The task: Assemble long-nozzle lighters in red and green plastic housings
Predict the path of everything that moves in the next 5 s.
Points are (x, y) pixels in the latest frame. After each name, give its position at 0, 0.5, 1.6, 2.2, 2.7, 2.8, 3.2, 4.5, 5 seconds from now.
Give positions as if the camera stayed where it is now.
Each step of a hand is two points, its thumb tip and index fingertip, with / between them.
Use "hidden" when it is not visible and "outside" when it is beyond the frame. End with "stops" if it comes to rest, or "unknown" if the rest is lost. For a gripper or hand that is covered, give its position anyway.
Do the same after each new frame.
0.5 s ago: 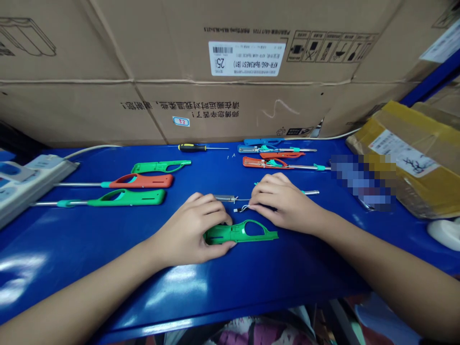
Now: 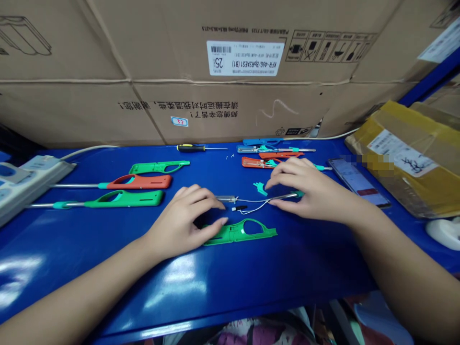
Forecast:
lighter mechanism with gas tank, wires and metal nozzle: (266, 200) (264, 201) (254, 199) stops
assembled green long-nozzle lighter: (107, 200) (107, 200) (107, 200) (107, 200) (107, 200) (107, 200) (107, 200) (116, 203) (176, 204)
left hand: (224, 220)/(225, 212) (212, 199)/(216, 196) (216, 206)/(224, 194) (213, 209)/(228, 196) (210, 212)/(221, 195) (201, 198)/(208, 185) (208, 201)/(216, 187) (117, 203)/(140, 190) (191, 214)/(210, 202)
right hand: (271, 203)/(270, 194) (282, 196)/(285, 197) (269, 204)/(271, 198) (277, 204)/(274, 195) (298, 199)/(294, 192) (296, 194)/(295, 189) (260, 193)/(258, 192) (255, 207)/(248, 202) (250, 207)/(244, 200)

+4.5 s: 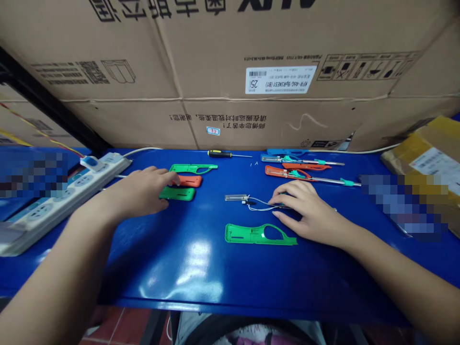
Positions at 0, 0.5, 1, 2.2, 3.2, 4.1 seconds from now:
assembled green long-nozzle lighter: (162, 194) (212, 200) (268, 186) (265, 199) (253, 214) (164, 190)
left hand: (163, 193)/(178, 185) (221, 210)/(237, 202) (226, 185)/(229, 166) (245, 206)/(247, 198) (269, 232)/(277, 196) (179, 197)/(190, 187)
right hand: (277, 213)/(271, 208) (275, 210)/(268, 204) (304, 194)/(296, 194) (301, 203)/(292, 200) (277, 217)/(272, 218) (283, 201)/(274, 195)

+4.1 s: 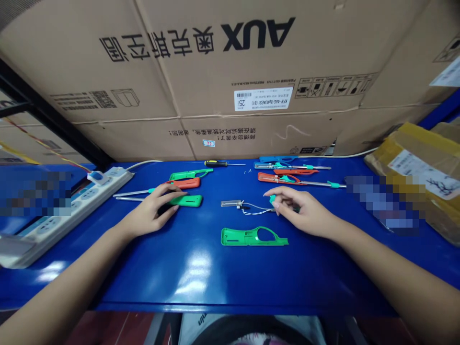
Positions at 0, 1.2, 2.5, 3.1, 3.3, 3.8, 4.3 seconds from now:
left hand: (178, 205)/(188, 195) (227, 208)/(233, 197) (231, 208)/(239, 200) (240, 212)/(247, 209) (255, 219)/(259, 211) (262, 222)/(263, 218) (260, 219)/(261, 219)
right hand: (272, 204)/(264, 199) (286, 215)/(288, 211) (290, 222)/(290, 220) (280, 219)/(278, 223) (276, 219)/(274, 224) stops

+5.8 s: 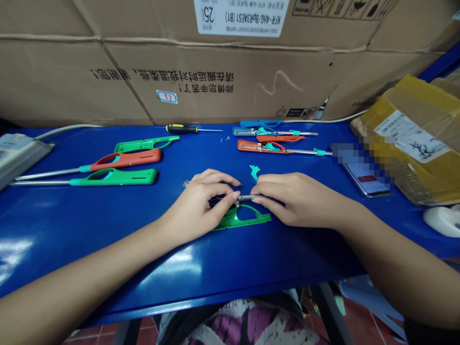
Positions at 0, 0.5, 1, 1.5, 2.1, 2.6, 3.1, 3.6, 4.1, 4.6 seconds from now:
lighter mechanism with gas tank, wires and metal nozzle: (246, 197) (245, 198) (244, 198) (245, 199) (247, 197) (245, 196) (244, 198) (247, 201) (254, 205) (256, 205)
left hand: (238, 196)/(239, 205) (239, 196)/(238, 209) (238, 194)/(239, 208) (238, 194)/(237, 211) (240, 198)/(240, 202) (237, 201)/(240, 198) (235, 200)/(238, 199) (238, 203)/(242, 204) (246, 207)/(249, 211) (248, 207)/(250, 213)
right hand: (256, 201)/(253, 203) (256, 203)/(255, 204) (256, 201)/(253, 199) (255, 203)/(253, 201) (255, 200)/(256, 201) (257, 200)/(255, 199) (257, 202)/(256, 199) (259, 203)/(258, 202) (270, 206)/(266, 211) (270, 206)/(268, 212)

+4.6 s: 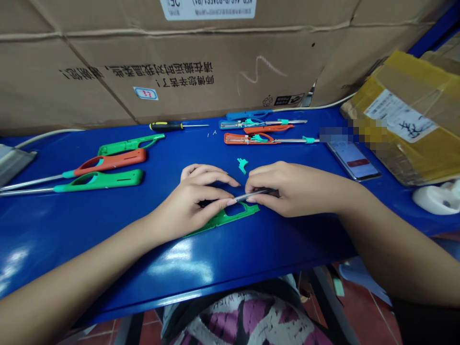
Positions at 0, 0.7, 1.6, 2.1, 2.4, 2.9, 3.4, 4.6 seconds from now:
lighter mechanism with gas tank, wires and metal nozzle: (241, 198) (243, 200) (256, 202) (259, 206) (259, 205) (256, 208) (257, 207) (247, 198)
green housing half shell: (221, 218) (224, 219) (222, 246) (225, 248) (239, 226) (237, 214) (238, 214) (213, 199)
left hand: (233, 201)/(236, 206) (237, 205)/(238, 207) (252, 205)/(252, 211) (257, 211)/(257, 214) (262, 219)/(257, 210) (253, 218)/(258, 204) (253, 217)/(258, 210) (216, 208)/(224, 185)
right hand: (255, 198)/(254, 204) (256, 200)/(258, 204) (263, 201)/(261, 204) (267, 203)/(265, 208) (269, 203)/(266, 208) (267, 205)/(263, 209) (266, 205)/(263, 208) (263, 199)/(260, 200)

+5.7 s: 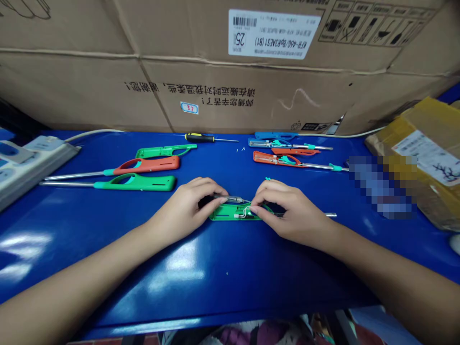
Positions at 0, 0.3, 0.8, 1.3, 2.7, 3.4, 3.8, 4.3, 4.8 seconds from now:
lighter mechanism with gas tank, wires and metal nozzle: (248, 205) (250, 204) (254, 207) (253, 209) (263, 209) (266, 208) (268, 211) stops
green housing half shell: (241, 213) (241, 213) (241, 213) (241, 213) (258, 211) (262, 212) stops
left hand: (226, 200)/(229, 199) (226, 201)/(232, 197) (226, 214)/(239, 208) (229, 215)/(240, 206) (246, 214)/(251, 202) (256, 214)/(257, 211) (257, 210)/(260, 210) (258, 204)/(263, 205) (253, 204)/(258, 204)
right hand: (254, 207)/(254, 213) (256, 204)/(258, 208) (259, 202)/(260, 206) (263, 201)/(261, 206) (271, 209)/(272, 214) (272, 214)/(275, 214) (274, 219)/(276, 218) (269, 209)/(267, 208) (269, 209)/(260, 205)

